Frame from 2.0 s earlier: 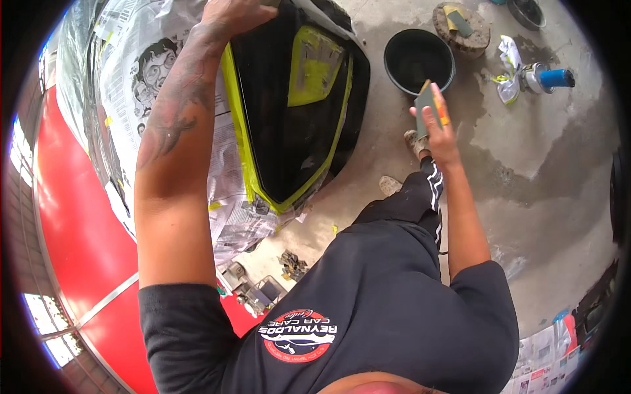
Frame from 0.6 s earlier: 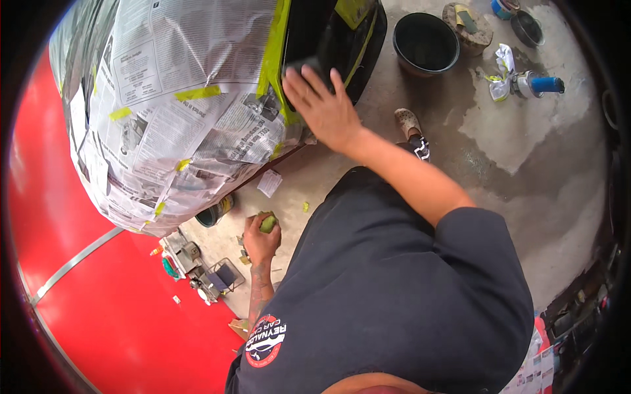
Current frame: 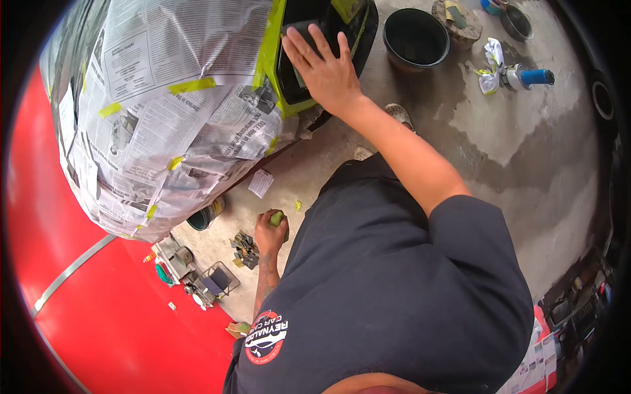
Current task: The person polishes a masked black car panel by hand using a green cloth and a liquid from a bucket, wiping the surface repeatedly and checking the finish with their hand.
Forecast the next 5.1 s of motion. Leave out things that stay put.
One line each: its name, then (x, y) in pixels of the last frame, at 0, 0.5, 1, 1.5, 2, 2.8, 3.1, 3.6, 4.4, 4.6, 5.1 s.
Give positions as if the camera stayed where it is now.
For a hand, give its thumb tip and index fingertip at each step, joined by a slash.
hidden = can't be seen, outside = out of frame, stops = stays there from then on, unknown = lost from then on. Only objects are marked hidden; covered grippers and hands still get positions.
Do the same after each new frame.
gray sandpaper on yellow sanding block: (303, 41) (307, 53) (308, 79) (307, 73) (309, 38) (314, 24) (302, 52) (310, 12) outside outside (315, 1)
green cloth: (278, 219) (275, 217) (272, 219) (270, 220) (273, 216) (276, 211) (279, 213) (282, 213) (292, 218) (292, 222) (290, 233)
left hand: (284, 215)/(278, 208) (282, 214)/(276, 207) (280, 216)/(274, 209) (277, 216)/(271, 209) (279, 213)/(273, 206) (282, 210)/(276, 202) (285, 212)/(279, 204) (289, 211)/(282, 204) (299, 214)/(290, 209) (299, 217)/(291, 213) (298, 226)/(290, 223)
right hand: (305, 72)/(283, 47) (309, 82)/(289, 55) (310, 99)/(295, 71) (311, 95)/(293, 69) (312, 63)/(292, 34) (314, 47)/(298, 14) (303, 75)/(286, 45) (313, 34)/(293, 3) outside outside (315, 23)/outside

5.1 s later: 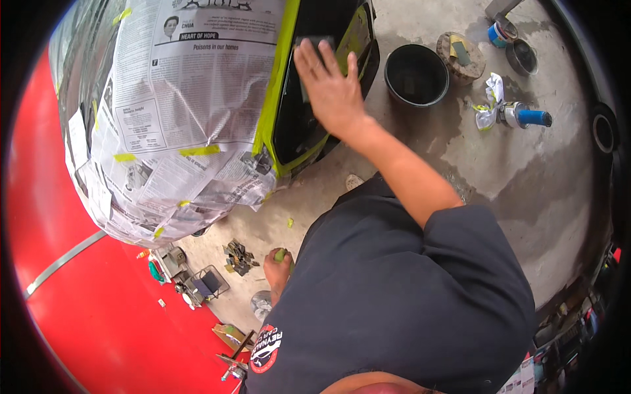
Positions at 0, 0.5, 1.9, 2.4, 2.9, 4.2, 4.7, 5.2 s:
gray sandpaper on yellow sanding block: (314, 59) (326, 65) (289, 133) (301, 87) (315, 40) (347, 8) (337, 14) (340, 12)
green cloth: (280, 256) (260, 230) (268, 88) (281, 71) (274, 66) (291, 108) (292, 107) (294, 120)
left hand: (287, 251)/(280, 247) (267, 226)/(260, 216) (287, 81)/(274, 78) (298, 67)/(284, 63) (291, 61)/(277, 55) (296, 116)/(308, 102) (297, 114)/(308, 98) (299, 134)/(308, 110)
right hand: (312, 82)/(298, 51) (323, 85)/(314, 53) (283, 159)/(273, 132) (299, 111)/(295, 79) (304, 65)/(305, 31) (328, 21)/outside (312, 34)/(337, 4) (316, 24)/(342, 1)

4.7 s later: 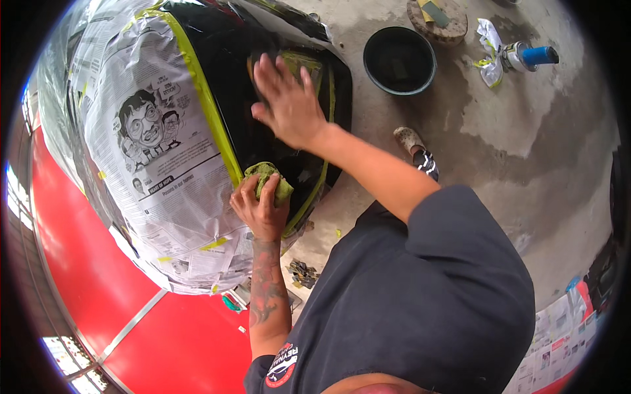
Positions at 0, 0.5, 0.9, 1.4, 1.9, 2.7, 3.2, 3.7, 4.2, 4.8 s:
gray sandpaper on yellow sanding block: (262, 75) (265, 70) (285, 47) (264, 36) (269, 123) (293, 192) (281, 180) (281, 175) (289, 191) (285, 171)
green cloth: (267, 183) (269, 201) (272, 221) (277, 236) (285, 249) (297, 268) stops
left hand: (277, 183)/(275, 172) (282, 204)/(273, 193) (285, 219)/(275, 214) (292, 235)/(280, 232) (299, 246)/(285, 245) (308, 264)/(295, 264) (305, 268)/(293, 269) stops
right hand: (251, 109)/(256, 65) (249, 98)/(260, 56) (263, 62)/(279, 32) (247, 57)/(253, 19) (281, 148)/(254, 130) (310, 205)/(278, 202) (299, 191)/(264, 184) (296, 191)/(264, 181) (299, 202)/(272, 193) (296, 182)/(268, 173)

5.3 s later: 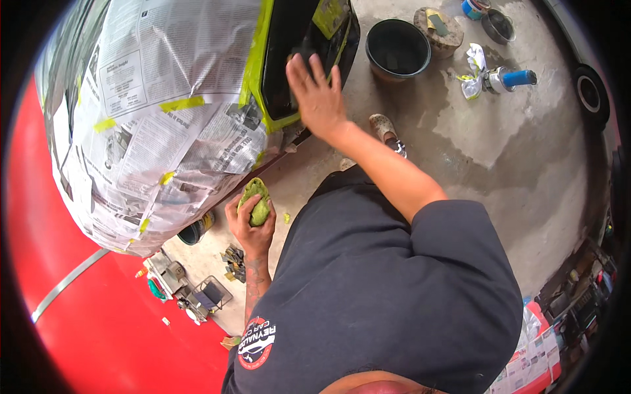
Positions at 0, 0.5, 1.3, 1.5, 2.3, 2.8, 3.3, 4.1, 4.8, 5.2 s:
gray sandpaper on yellow sanding block: (304, 69) (294, 78) (307, 7) (281, 83) (292, 26) hidden hidden (300, 10) outside outside
green cloth: (255, 201) (255, 194) (257, 180) (259, 173) (267, 171) (275, 44) (297, 33) (276, 73) (263, 98) (256, 99)
left hand: (265, 201)/(256, 194) (269, 194)/(258, 186) (271, 180)/(257, 170) (276, 174)/(262, 163) (279, 169)/(264, 161) (283, 44)/(268, 31) (298, 37)/(287, 21) (294, 80)/(273, 57) (275, 96)/(260, 86) (272, 96)/(257, 84)
right hand: (300, 93)/(286, 63) (288, 106)/(284, 66) (300, 35)/(289, 4) (283, 111)/(262, 85) (274, 61)/(275, 24) (282, 108)/(273, 72) (293, 97)/(284, 73) (284, 44)/(284, 5) outside outside

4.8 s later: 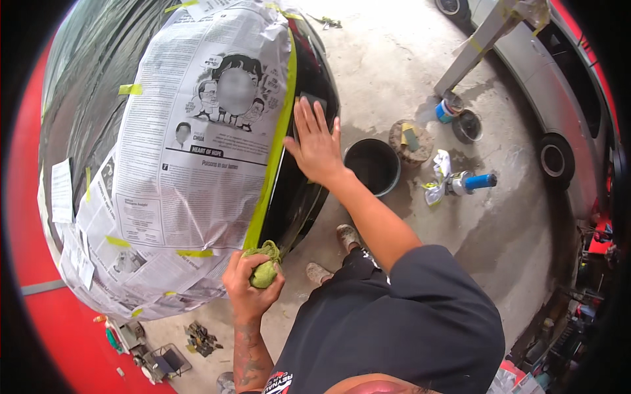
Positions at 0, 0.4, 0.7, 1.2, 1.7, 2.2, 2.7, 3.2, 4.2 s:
gray sandpaper on yellow sanding block: (312, 111) (304, 83) (303, 63) (308, 81) (307, 143) (294, 190) (296, 194) (297, 198) (320, 160)
green cloth: (264, 267) (260, 269) (261, 275) (262, 253) (302, 156) (285, 192) (285, 194) (300, 182) (293, 188)
left hand: (273, 264)/(263, 258) (270, 264)/(261, 258) (273, 272)/(262, 265) (274, 248)/(262, 240) (306, 161)/(325, 132) (286, 189)/(295, 182) (287, 192)/(296, 186) (306, 180)/(314, 172) (296, 188)/(308, 178)
right hand: (284, 139)/(299, 103) (280, 101)/(294, 71) (284, 73)/(294, 50) (285, 98)/(298, 68) (270, 166)/(297, 137) (274, 199)/(297, 178) (289, 199)/(302, 181) (287, 203)/(299, 189) (309, 163)/(320, 153)

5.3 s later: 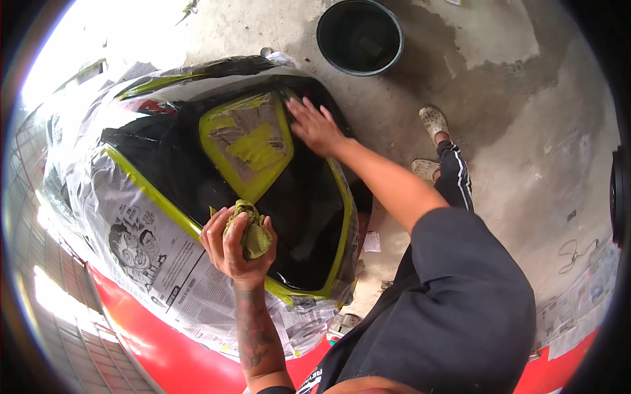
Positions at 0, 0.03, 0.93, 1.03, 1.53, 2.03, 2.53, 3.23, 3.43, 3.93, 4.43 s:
green cloth: hidden hidden hidden (250, 228) (245, 225) (244, 218) (250, 203) (261, 192) (263, 184) stops
right hand: (291, 124)/(287, 100) (289, 116)/(286, 92) (303, 162)/(297, 135) (293, 132)/(289, 107) (300, 213)/(287, 182) (290, 232)/(274, 197) (284, 228)/(270, 190) (333, 268)/(319, 241) (303, 227)/(293, 188) (320, 249)/(330, 211) (323, 251)/(335, 212)

